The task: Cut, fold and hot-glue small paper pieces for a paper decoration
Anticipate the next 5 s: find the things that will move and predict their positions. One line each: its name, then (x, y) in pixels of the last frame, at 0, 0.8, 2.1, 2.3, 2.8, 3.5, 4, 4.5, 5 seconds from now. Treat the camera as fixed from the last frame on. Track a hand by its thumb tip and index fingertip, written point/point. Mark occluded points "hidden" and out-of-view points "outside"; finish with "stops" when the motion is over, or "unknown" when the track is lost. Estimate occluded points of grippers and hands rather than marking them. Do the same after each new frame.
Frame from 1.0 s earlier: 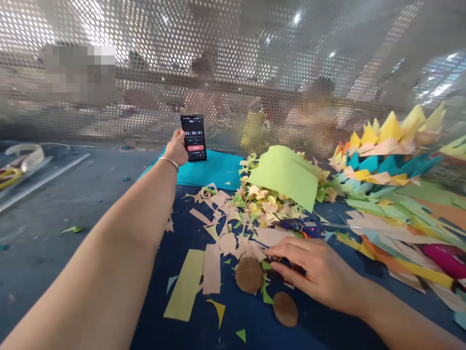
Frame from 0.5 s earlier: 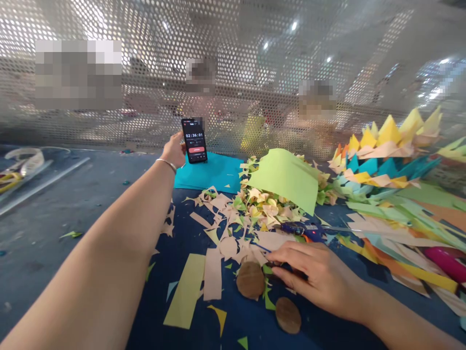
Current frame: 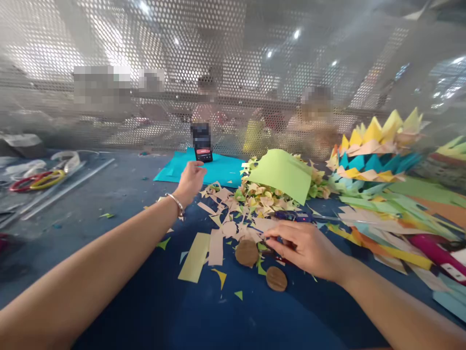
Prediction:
small dark thread snips: (271, 238) (301, 218) (288, 244) (288, 243) (290, 243) (317, 209) hidden hidden hidden
right hand: (270, 242)/(263, 241) (290, 220)/(292, 227) (291, 256)/(293, 260) (291, 255)/(293, 256) (292, 257)/(296, 255) (310, 199)/(306, 198) (308, 191)/(323, 198) (299, 193)/(317, 198) (304, 191)/(317, 197)

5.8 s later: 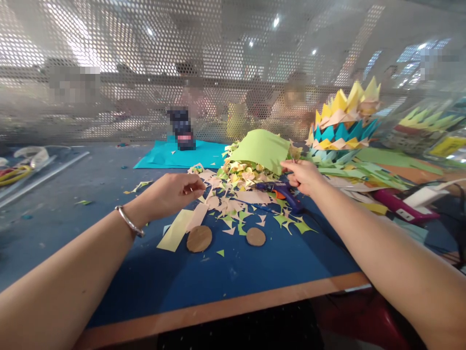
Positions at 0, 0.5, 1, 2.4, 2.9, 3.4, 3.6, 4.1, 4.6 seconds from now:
light green paper sheet: (261, 150) (256, 154) (258, 153) (236, 176) (227, 165) (202, 163) (192, 162) (200, 166) (210, 170)
larger brown cardboard disc: (199, 238) (199, 238) (199, 238) (199, 238) (199, 238) (199, 238) (198, 241) (216, 199) (222, 194)
small dark thread snips: hidden hidden (294, 154) (282, 154) (281, 156) (231, 215) (213, 241) (231, 202) (235, 197)
left hand: (205, 191)/(203, 194) (206, 193)/(204, 196) (204, 187)/(203, 188) (216, 178)/(213, 182) (219, 180)/(219, 185) unknown
right hand: (277, 163)/(288, 164) (274, 161)/(285, 163) (276, 158)/(291, 160) (269, 166)/(277, 164) (262, 165)/(277, 169) (213, 233)/(225, 223) (198, 264)/(204, 242) (216, 214)/(219, 201) (223, 206)/(225, 197)

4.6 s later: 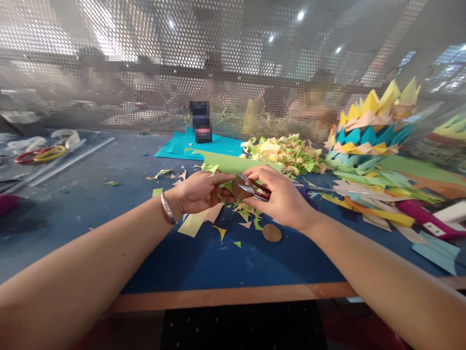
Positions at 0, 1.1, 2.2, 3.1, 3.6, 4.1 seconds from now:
light green paper sheet: (233, 162) (231, 161) (240, 154) stops
larger brown cardboard disc: (241, 187) (243, 178) stops
small dark thread snips: (256, 191) (271, 173) (259, 180) stops
left hand: (236, 176)/(244, 183) (249, 182)/(247, 183) (248, 173)/(248, 176) (250, 175)/(251, 179) (249, 176)/(228, 193) (251, 178)/(241, 187)
right hand: (243, 198)/(247, 190) (250, 179)/(263, 180) (257, 166)/(257, 186) (257, 167)/(263, 189) stops

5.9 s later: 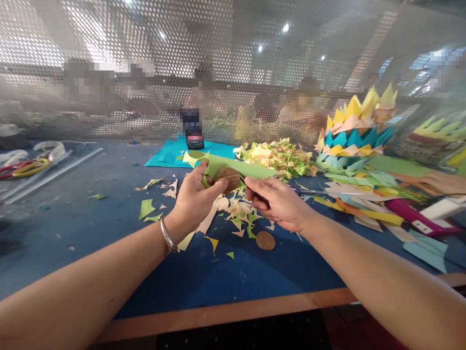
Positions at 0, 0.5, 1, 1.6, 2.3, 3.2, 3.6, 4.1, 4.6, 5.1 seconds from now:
light green paper sheet: (234, 166) (248, 168) (249, 166) (244, 169) (240, 170) (239, 170) (240, 162) (238, 158) (245, 165) (247, 165)
larger brown cardboard disc: (227, 179) (232, 185) (232, 183) (231, 184) (231, 188) (234, 185) (228, 181) (224, 179) (231, 186) (233, 187)
small dark thread snips: (246, 182) (248, 183) (248, 184) (247, 187) (246, 188) (257, 184) (252, 178) (243, 182) (247, 188) (248, 188)
left hand: (232, 180)/(224, 169) (240, 185)/(230, 177) (238, 184)/(238, 182) (236, 187)/(236, 185) (236, 190)/(239, 190) (242, 191)/(242, 187) (235, 180)/(234, 182) (231, 178)/(230, 181) (240, 185)/(239, 187) (242, 188)/(242, 190)
right hand: (244, 177)/(250, 200) (245, 176)/(252, 199) (244, 178)/(253, 200) (243, 181)/(254, 202) (242, 184)/(256, 204) (239, 189)/(246, 189) (242, 182)/(247, 190) (243, 177)/(243, 199) (244, 179)/(246, 200) (244, 179)/(251, 201)

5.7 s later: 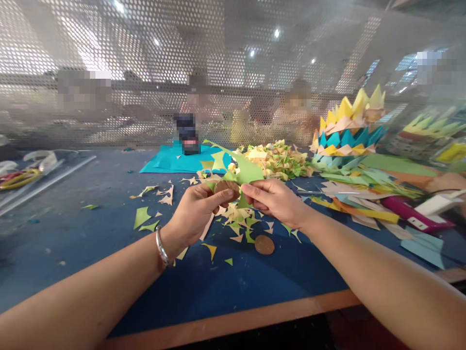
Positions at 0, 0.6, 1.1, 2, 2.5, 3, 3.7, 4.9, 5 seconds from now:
light green paper sheet: (244, 169) (246, 169) (243, 173) (237, 176) (234, 174) (238, 174) (235, 175) stops
larger brown cardboard disc: (227, 191) (228, 193) (230, 195) (233, 200) (234, 189) stops
small dark thread snips: (245, 193) (246, 192) (245, 194) (249, 189) (248, 180) (246, 190) stops
left hand: (237, 193)/(238, 196) (238, 197)/(239, 198) (241, 201)/(238, 206) (244, 208)/(240, 209) (243, 192)/(239, 198) (242, 193)/(241, 196) (239, 194)/(240, 202) stops
right hand: (241, 185)/(253, 205) (240, 190)/(254, 207) (239, 192)/(258, 206) (238, 196)/(253, 205) (239, 194)/(249, 199) (242, 191)/(261, 204) stops

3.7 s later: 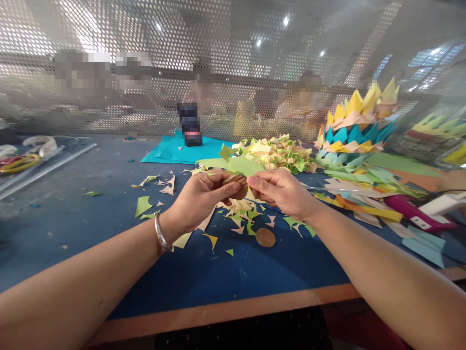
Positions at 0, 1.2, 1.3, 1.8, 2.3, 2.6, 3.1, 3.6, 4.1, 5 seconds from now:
larger brown cardboard disc: (234, 182) (233, 182) (233, 182) (233, 183) (233, 182) (233, 185) (232, 187) (232, 188) (233, 192) (225, 225)
left hand: (243, 185)/(243, 193) (240, 187)/(239, 192) (241, 188)/(240, 192) (241, 188)/(241, 192) (242, 189)/(241, 192) (243, 192)/(241, 195) (242, 194)/(242, 196) (241, 196)/(242, 197) (243, 199)/(241, 203) (234, 185)/(232, 191)

